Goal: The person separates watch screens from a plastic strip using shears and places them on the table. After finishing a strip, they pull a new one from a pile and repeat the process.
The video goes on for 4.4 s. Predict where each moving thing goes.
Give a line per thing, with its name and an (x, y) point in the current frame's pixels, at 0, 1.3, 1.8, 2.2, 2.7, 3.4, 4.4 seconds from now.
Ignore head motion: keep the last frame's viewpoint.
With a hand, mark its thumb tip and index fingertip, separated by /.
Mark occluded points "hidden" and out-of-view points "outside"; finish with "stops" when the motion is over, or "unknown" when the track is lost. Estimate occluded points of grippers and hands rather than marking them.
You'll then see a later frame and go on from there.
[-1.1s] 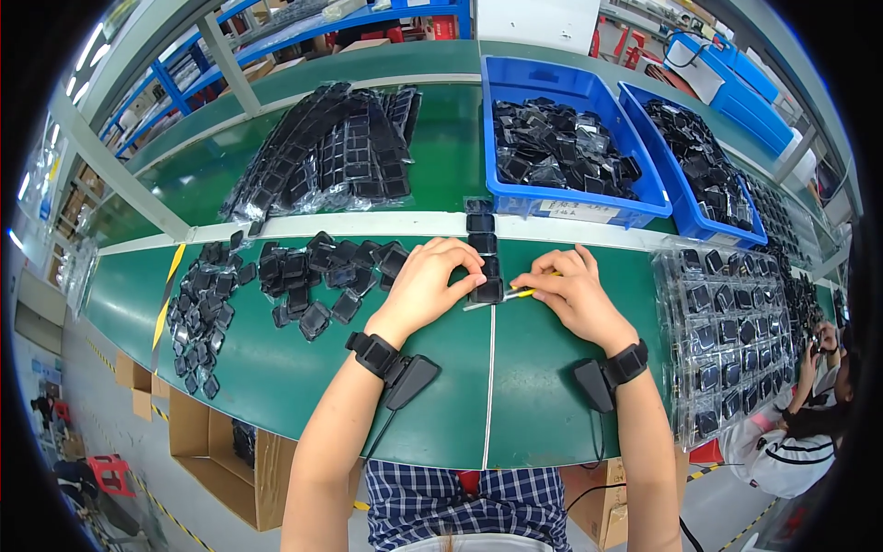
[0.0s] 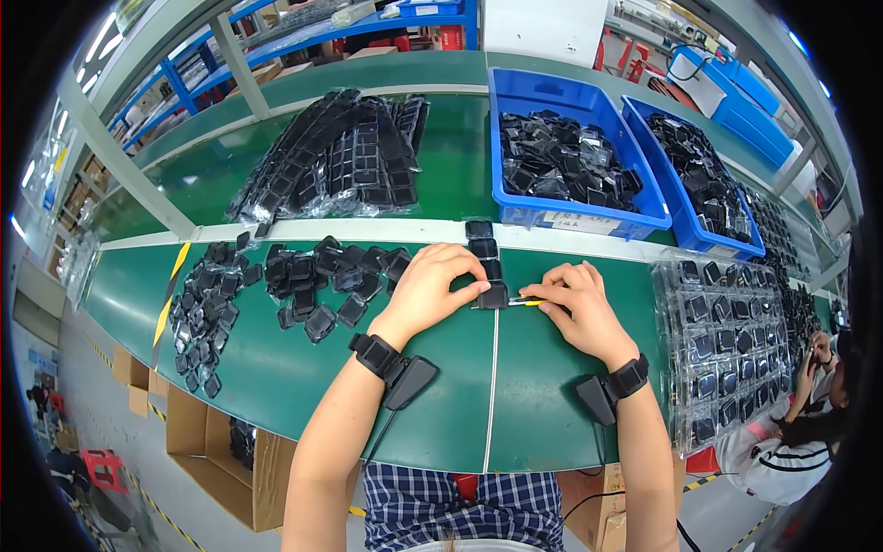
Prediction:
plastic strip of black watch screens: (486, 265) (483, 264) (486, 273) (482, 275) (487, 284) (483, 291) (490, 300)
left hand: (485, 287)/(478, 279) (479, 297)/(478, 281) (485, 286)/(478, 277) (476, 283)/(471, 273) (478, 318)/(483, 273) (477, 295)/(474, 284) (484, 315)/(488, 287)

